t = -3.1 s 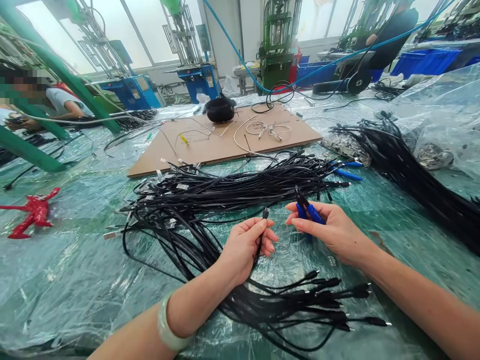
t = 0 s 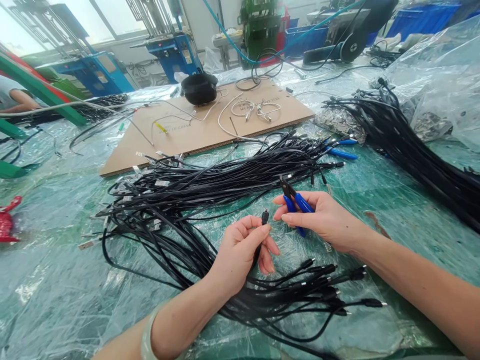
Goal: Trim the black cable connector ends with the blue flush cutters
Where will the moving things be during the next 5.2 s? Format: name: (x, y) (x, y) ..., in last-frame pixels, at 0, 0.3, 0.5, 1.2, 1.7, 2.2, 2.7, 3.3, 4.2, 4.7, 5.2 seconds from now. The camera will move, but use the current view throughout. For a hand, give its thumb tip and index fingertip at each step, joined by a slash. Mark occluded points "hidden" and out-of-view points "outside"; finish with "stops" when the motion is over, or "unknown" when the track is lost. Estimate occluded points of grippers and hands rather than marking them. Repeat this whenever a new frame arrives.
blue flush cutters: (294, 202) (299, 205) (295, 212) (293, 216) (294, 216) (293, 227) (289, 233) (299, 221) (291, 224) stops
black cable with connector: (260, 243) (255, 239) (254, 239) (257, 244) (260, 244) (251, 241) (255, 233) (260, 233) (261, 241) stops
left hand: (272, 223)/(267, 232) (267, 218)/(263, 229) (266, 219)/(264, 224) (269, 224)/(270, 221) (270, 225)/(272, 221) (263, 218)/(269, 222) (272, 226)/(269, 239) (269, 223)/(274, 234) (270, 226)/(276, 242) stops
right hand: (280, 215)/(274, 204) (284, 215)/(278, 207) (289, 215)/(280, 207) (290, 218)/(281, 208) (295, 219)/(284, 207) (297, 227)/(283, 216) (301, 224)/(288, 219) (310, 218)/(294, 209) (301, 223)/(287, 214) (300, 224)/(286, 215) (298, 227)/(286, 219)

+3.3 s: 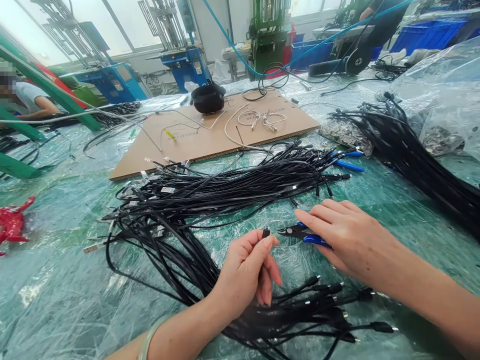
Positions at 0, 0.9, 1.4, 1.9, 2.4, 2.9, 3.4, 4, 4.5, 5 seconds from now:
left hand: (274, 235)/(279, 246) (274, 238)/(280, 256) (275, 239)/(280, 257) (276, 240)/(280, 257) (276, 240)/(279, 257) (276, 241)/(279, 258) (278, 242)/(280, 260) stops
right hand: (316, 231)/(299, 221) (307, 236)/(292, 226) (305, 237)/(291, 227) (303, 240)/(291, 230) (301, 241)/(290, 231) (302, 242)/(291, 234) stops

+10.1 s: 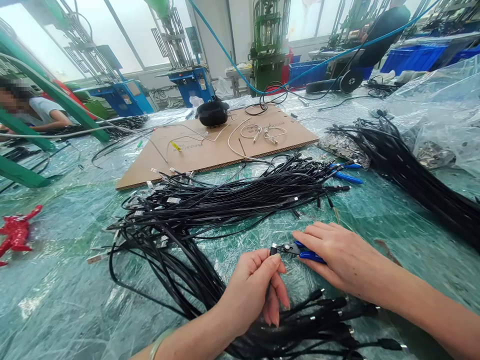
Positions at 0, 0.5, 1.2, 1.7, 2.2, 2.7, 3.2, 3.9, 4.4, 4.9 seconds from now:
blue flush cutters: (301, 251) (303, 251) (302, 252) (301, 251) (302, 252) (302, 252) (304, 253) (302, 253) (306, 250) (307, 241)
left hand: (281, 254)/(285, 271) (281, 254)/(285, 272) (280, 253)/(285, 270) (280, 252)/(285, 270) (281, 252)/(284, 270) (281, 254)/(284, 272) (283, 256)/(285, 274) (284, 257)/(284, 273) (283, 256)/(286, 272) (290, 262)/(275, 277)
right hand: (304, 255)/(296, 244) (305, 253)/(298, 245) (302, 256)/(296, 248) (302, 254)/(293, 244) (301, 255)/(296, 249) (304, 255)/(296, 245) (305, 256)/(297, 249) (304, 255)/(296, 246) (303, 254)/(296, 247) (291, 247)/(290, 253)

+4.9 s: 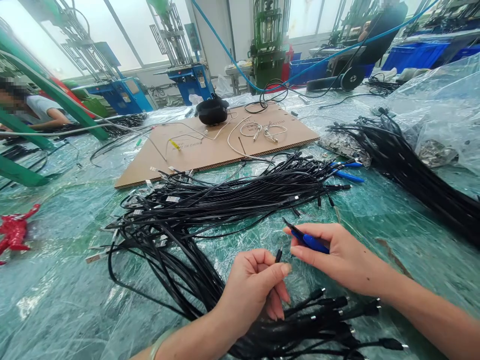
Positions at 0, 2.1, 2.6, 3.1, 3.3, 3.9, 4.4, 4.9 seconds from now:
blue flush cutters: (307, 240) hidden (309, 235) (309, 318) (313, 319) (313, 235) (311, 238) (309, 239)
black cable with connector: hidden (291, 212) (278, 276) (284, 258) (285, 265) (278, 272) (276, 276) (275, 276)
left hand: (291, 262)/(276, 276) (285, 219)/(286, 222) (278, 288)/(257, 295) (285, 235)/(285, 251) (304, 236)/(300, 256) (294, 246)/(294, 256) (294, 244)/(285, 266) (293, 246)/(284, 266)

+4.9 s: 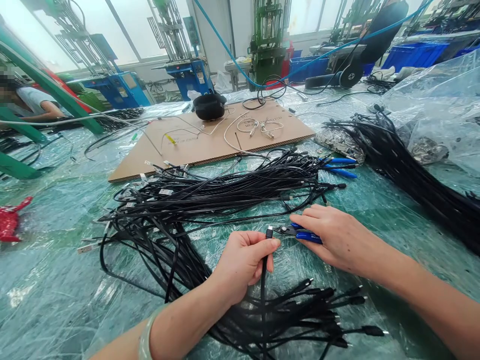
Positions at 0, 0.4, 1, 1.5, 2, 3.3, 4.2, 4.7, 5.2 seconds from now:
right hand: (302, 234)/(293, 228) (301, 235)/(294, 230) (300, 236)/(292, 229) (301, 238)/(292, 231) (299, 238)/(296, 236) (299, 238)/(297, 238) (301, 239)/(294, 233) (300, 241)/(298, 240) (300, 241)/(295, 235)

